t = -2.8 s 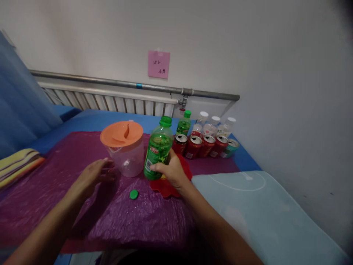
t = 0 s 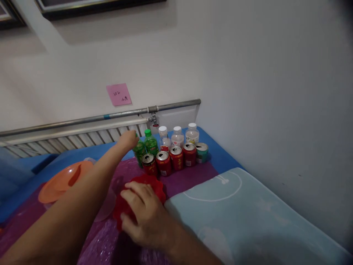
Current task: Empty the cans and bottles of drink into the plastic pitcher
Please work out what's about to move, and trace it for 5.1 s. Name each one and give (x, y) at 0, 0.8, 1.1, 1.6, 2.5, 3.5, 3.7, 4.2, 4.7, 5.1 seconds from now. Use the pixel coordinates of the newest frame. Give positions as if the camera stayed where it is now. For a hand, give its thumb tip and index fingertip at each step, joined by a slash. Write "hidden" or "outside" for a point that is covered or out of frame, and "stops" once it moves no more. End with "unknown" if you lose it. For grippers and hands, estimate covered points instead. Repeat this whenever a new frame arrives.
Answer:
green plastic bottle: (140, 152) (131, 151) stops
clear plastic pitcher: (104, 206) (104, 206) (104, 206) (104, 206) (104, 206) (104, 206) (104, 206) (104, 206) (90, 195) (101, 203)
orange pitcher lid: (65, 181) (65, 181) (65, 181) (65, 181) (65, 181) (65, 181) (65, 181) (65, 181) (43, 176) (62, 190)
left hand: (142, 138)/(137, 135) (106, 200)/(104, 214) (117, 194)/(114, 206) (117, 197)/(116, 212) (121, 196)/(126, 187) outside (1, 240)/outside (30, 185)/(50, 176) (13, 194)/(44, 179) (60, 215)/(57, 196)
right hand: (124, 212)/(119, 192) (150, 196)/(150, 183) (158, 191)/(162, 184) (158, 191)/(161, 184) (161, 194)/(162, 175) (126, 221)/(128, 192) (133, 200)/(149, 156) (90, 188)/(110, 163) (58, 187)/(72, 162) (83, 184)/(84, 173)

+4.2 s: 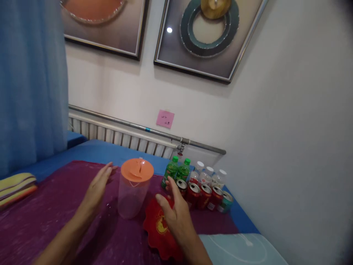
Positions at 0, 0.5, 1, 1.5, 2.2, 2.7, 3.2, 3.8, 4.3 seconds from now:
clear plastic pitcher: (133, 193) (129, 195) (127, 208) (127, 207) (128, 206) (128, 206) (128, 207) (128, 205) (132, 203)
orange pitcher lid: (137, 170) (135, 166) (133, 182) (130, 181) (131, 182) (131, 183) (133, 183) (132, 182) (126, 169)
left hand: (110, 166)/(112, 163) (115, 170)/(119, 165) (123, 204)/(111, 183) unknown
right hand: (160, 192)/(167, 176) (146, 181)/(149, 163) (153, 186)/(150, 176) (131, 180)/(132, 182) (133, 175)/(132, 177) (131, 179)/(134, 179) (134, 178)/(136, 178) (131, 180)/(129, 182) (126, 165)/(125, 168)

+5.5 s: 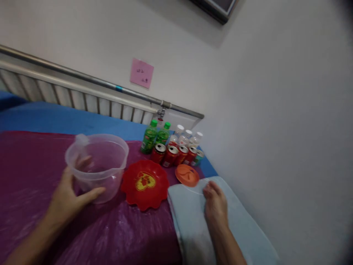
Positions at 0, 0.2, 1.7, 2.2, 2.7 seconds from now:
clear plastic pitcher: (99, 169) (101, 167) (94, 156) (101, 158) (101, 158)
red can with black top band: (158, 153) (158, 153) (158, 153) (160, 150) (165, 143)
left hand: (101, 183)/(84, 157) (106, 182)/(88, 155) (110, 160)/(72, 144) unknown
right hand: (204, 186)/(208, 182) (196, 184)/(197, 179) (171, 189)/(165, 183) (156, 153)/(162, 140) (161, 146)/(164, 132)

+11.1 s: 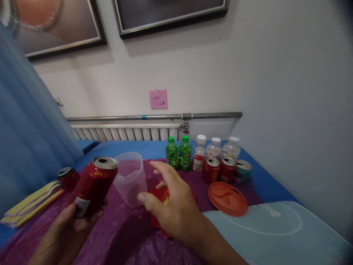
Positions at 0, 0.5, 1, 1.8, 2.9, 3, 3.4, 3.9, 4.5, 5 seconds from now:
red can with yellow lettering: (94, 187) (97, 166) (110, 161) (121, 166) (120, 167) (120, 167) (120, 167) (120, 167) (120, 166) (116, 165)
left hand: (84, 197)/(90, 191) (88, 164)/(82, 153) (112, 156)/(100, 143) (129, 163)/(118, 153) (128, 165)/(117, 155) (128, 165)/(117, 154) (128, 165)/(117, 154) (129, 165)/(116, 153) (128, 165)/(117, 153) (120, 162)/(104, 152)
right hand: (140, 195)/(147, 163) (148, 191)/(149, 164) (152, 187)/(151, 163) (156, 183)/(153, 164) stops

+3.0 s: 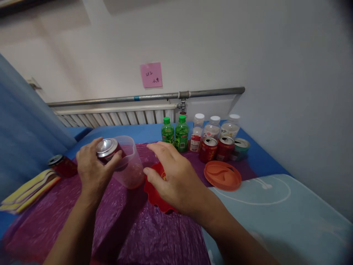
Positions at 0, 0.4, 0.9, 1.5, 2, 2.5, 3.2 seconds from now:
red can with yellow lettering: (110, 152) (110, 151) (110, 151) (110, 151) (105, 150) (94, 150) (116, 205)
left hand: (119, 149)/(105, 139) (118, 149)/(105, 138) (120, 150)/(105, 138) (119, 149)/(105, 138) (108, 146)/(89, 136) (84, 148)/(75, 142) (100, 192)/(112, 189)
right hand: (148, 167)/(143, 148) (148, 167)/(144, 147) (148, 167)/(145, 147) (148, 167)/(144, 147) (148, 167)/(143, 148) (148, 167)/(143, 148) (108, 236)/(104, 177)

